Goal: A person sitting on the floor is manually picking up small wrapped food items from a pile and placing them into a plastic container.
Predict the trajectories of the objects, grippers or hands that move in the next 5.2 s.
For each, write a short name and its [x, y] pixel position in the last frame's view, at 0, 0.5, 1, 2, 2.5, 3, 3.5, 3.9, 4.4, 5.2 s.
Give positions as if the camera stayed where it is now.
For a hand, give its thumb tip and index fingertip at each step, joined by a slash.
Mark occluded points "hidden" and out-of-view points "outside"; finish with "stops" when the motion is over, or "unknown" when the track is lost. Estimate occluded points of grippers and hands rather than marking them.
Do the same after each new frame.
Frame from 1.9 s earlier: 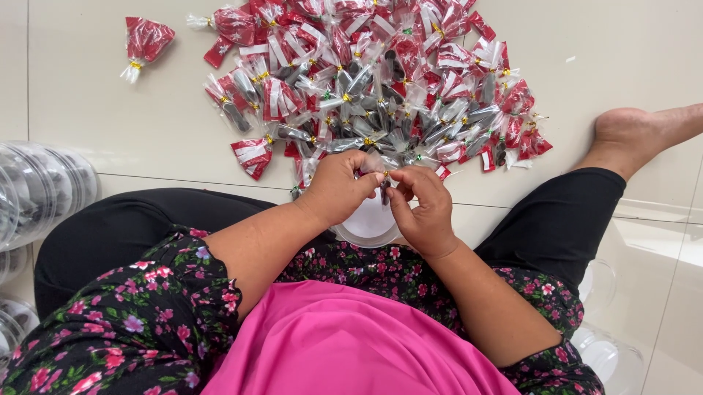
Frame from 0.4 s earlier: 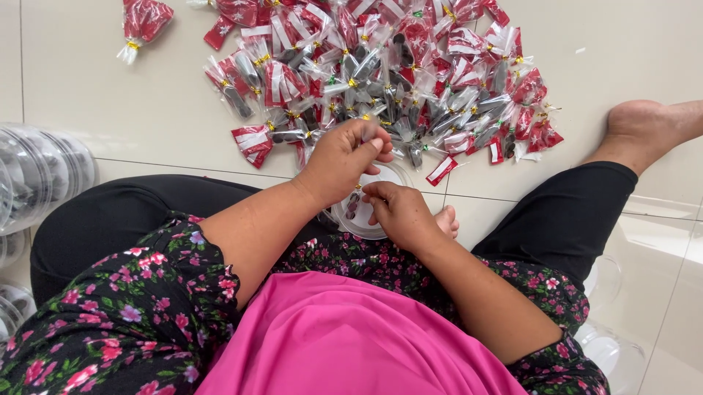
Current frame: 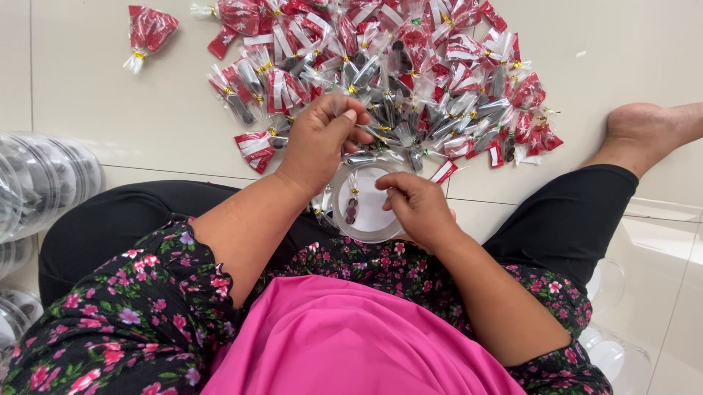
bunch of clear candy packets: hidden hidden hidden hidden hidden [380, 103] [335, 118] [229, 256] [265, 299] [394, 252]
left hand: [350, 112]/[361, 110] [366, 154]/[366, 127] [357, 130]/[352, 102] [358, 134]/[374, 104] [358, 125]/[362, 125] [358, 122]/[362, 106] [332, 148]/[327, 127] [242, 272]/[234, 256] [280, 312]/[274, 302] [401, 273]/[398, 257]
right hand: [392, 195]/[376, 188] [405, 184]/[393, 179] [405, 183]/[393, 178] [410, 174]/[398, 169] [418, 170]/[407, 166] [446, 166]/[438, 160] [695, 315]/outside [659, 365]/[650, 376] [614, 360]/[623, 359] [613, 301]/[619, 298]

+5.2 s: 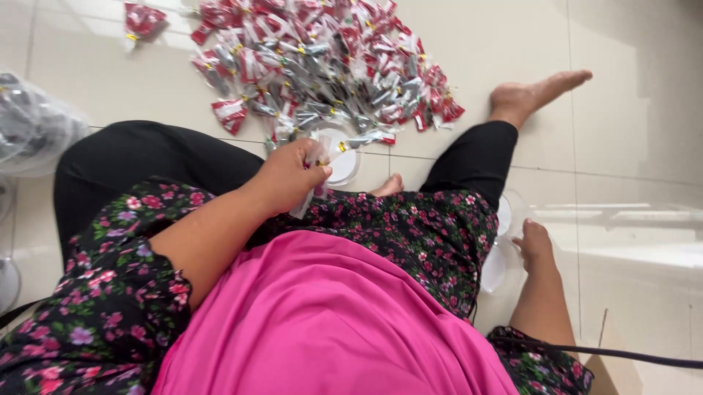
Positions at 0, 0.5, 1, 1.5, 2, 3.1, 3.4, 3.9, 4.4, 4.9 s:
bunch of clear candy packets: [324, 159] [325, 151] [294, 103] [312, 118] [297, 114] [302, 122] [296, 126] [302, 127] [297, 123] [295, 122]
left hand: [332, 175]/[329, 166] [319, 165]/[318, 148] [304, 116]/[304, 114] [318, 123]/[314, 118] [313, 114]/[306, 119] [308, 114]/[311, 117] [307, 116]/[310, 117] [311, 124]/[312, 125] [309, 117]/[308, 118] [307, 116]/[307, 116]
right hand: [515, 226]/[520, 226] [373, 141]/[356, 132] [342, 143]/[341, 134] [322, 150]/[319, 141] [320, 157]/[324, 139] [318, 134]/[317, 128] [332, 140]/[332, 129] [326, 139]/[322, 130] [326, 150]/[330, 143] [327, 147]/[332, 148]

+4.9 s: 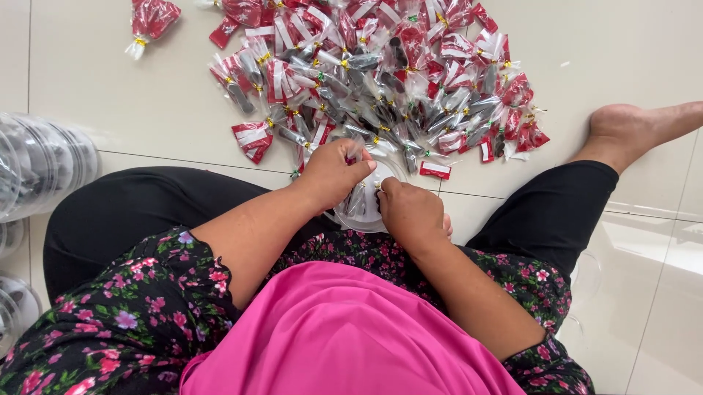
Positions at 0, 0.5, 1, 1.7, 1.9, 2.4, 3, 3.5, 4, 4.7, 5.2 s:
bunch of clear candy packets: [355, 170] [352, 171] [368, 173] [380, 175] [378, 177] [374, 180] [369, 167] [376, 174] [377, 175] [380, 192] hidden
left hand: [369, 166]/[369, 163] [367, 158]/[366, 157] [373, 148]/[375, 151] [370, 169]/[383, 154] [377, 173]/[385, 162] [383, 180]/[382, 179] [377, 172]/[381, 167] [372, 170]/[381, 169] [374, 169]/[379, 171] [379, 179]/[381, 183] [372, 168]/[378, 165]
right hand: [385, 194]/[391, 194] [398, 206]/[392, 201] [671, 117]/outside [562, 258]/[552, 250] [573, 305]/[561, 294] [403, 202]/[406, 184] [404, 197]/[407, 187] [393, 195]/[395, 192] [384, 199]/[387, 193] [384, 206]/[388, 189] [403, 203]/[408, 190]

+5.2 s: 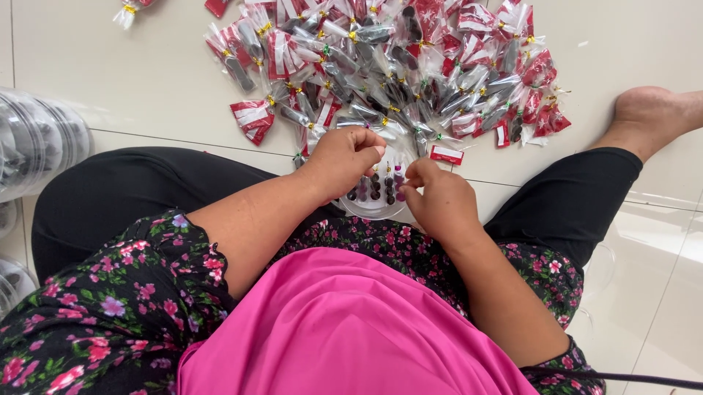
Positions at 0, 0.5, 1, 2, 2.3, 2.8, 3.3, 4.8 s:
clear candy packet with green tie: hidden hidden hidden [430, 132] [393, 164] [385, 175] [386, 183] hidden
left hand: [376, 154]/[382, 151] [376, 171]/[380, 171] [378, 179]/[377, 180] [380, 169]/[384, 165] [386, 162]/[388, 155] [374, 161]/[378, 155] [371, 146]/[374, 137] [385, 167]/[383, 158]
right hand: [407, 192]/[413, 178] [403, 187]/[407, 185] [406, 185]/[406, 188] [430, 151]/[433, 140] [396, 177]/[396, 165] [389, 190]/[393, 171] [382, 200]/[383, 192] [431, 150]/[431, 138]

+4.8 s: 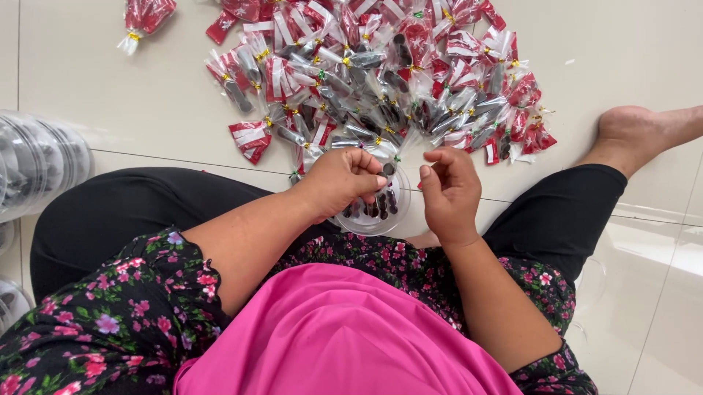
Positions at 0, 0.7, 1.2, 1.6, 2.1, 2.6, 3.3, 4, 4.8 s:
clear candy packet with green tie: [392, 163] [390, 201] [383, 204] [383, 204] [383, 204] hidden hidden hidden hidden
clear candy packet with gold tie: hidden hidden hidden [362, 138] [379, 134] [384, 168] [367, 168] [355, 153] [366, 170]
clear candy packet with green tie: hidden hidden hidden hidden [355, 152] [374, 178] [383, 182] [364, 201] [355, 207]
left hand: [380, 183]/[378, 174] [373, 182]/[373, 175] [357, 159]/[361, 156] [355, 159]/[358, 155] [359, 159]/[361, 148] [375, 187]/[380, 159] [377, 181]/[375, 174] [361, 163]/[359, 162] [365, 163]/[364, 165]
right hand: [425, 167]/[424, 156] [397, 195]/[398, 193] [392, 190]/[395, 179] [389, 169]/[381, 153] [411, 165]/[399, 145] [431, 174]/[413, 163] [379, 193]/[388, 173] [372, 205]/[376, 189] [375, 191]/[374, 177]

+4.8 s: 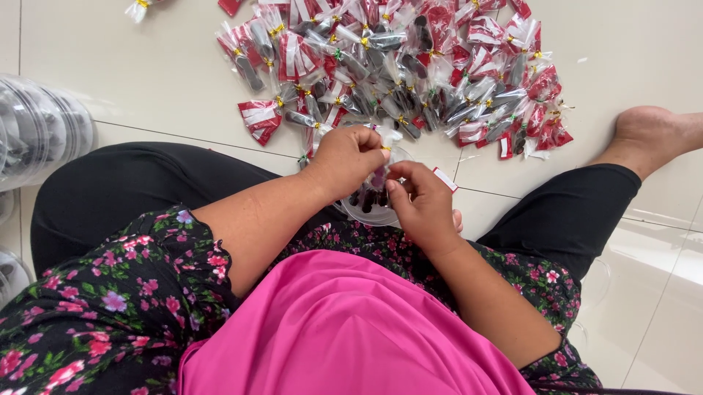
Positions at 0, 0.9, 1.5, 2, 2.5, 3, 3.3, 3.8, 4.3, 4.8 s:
clear candy packet with gold tie: [383, 162] [394, 189] [397, 194] [397, 194] [397, 194] hidden hidden hidden hidden hidden
clear candy packet with gold tie: hidden hidden hidden hidden [440, 127] [397, 161] [401, 166] [400, 170] stops
left hand: [382, 155]/[381, 157] [382, 176]/[387, 164] [382, 180]/[384, 166] [384, 178]/[387, 167] [383, 162]/[388, 157] [390, 160]/[395, 155] [395, 165]/[398, 164] [392, 169]/[397, 170] [394, 177]/[399, 175] [393, 168]/[396, 176]
right hand: [390, 184]/[391, 170] [403, 203]/[405, 196] [426, 177]/[425, 168] [421, 145]/[446, 106] [437, 144]/[441, 127] [407, 179]/[403, 161] [397, 177]/[408, 160] [409, 168]/[407, 167] stops

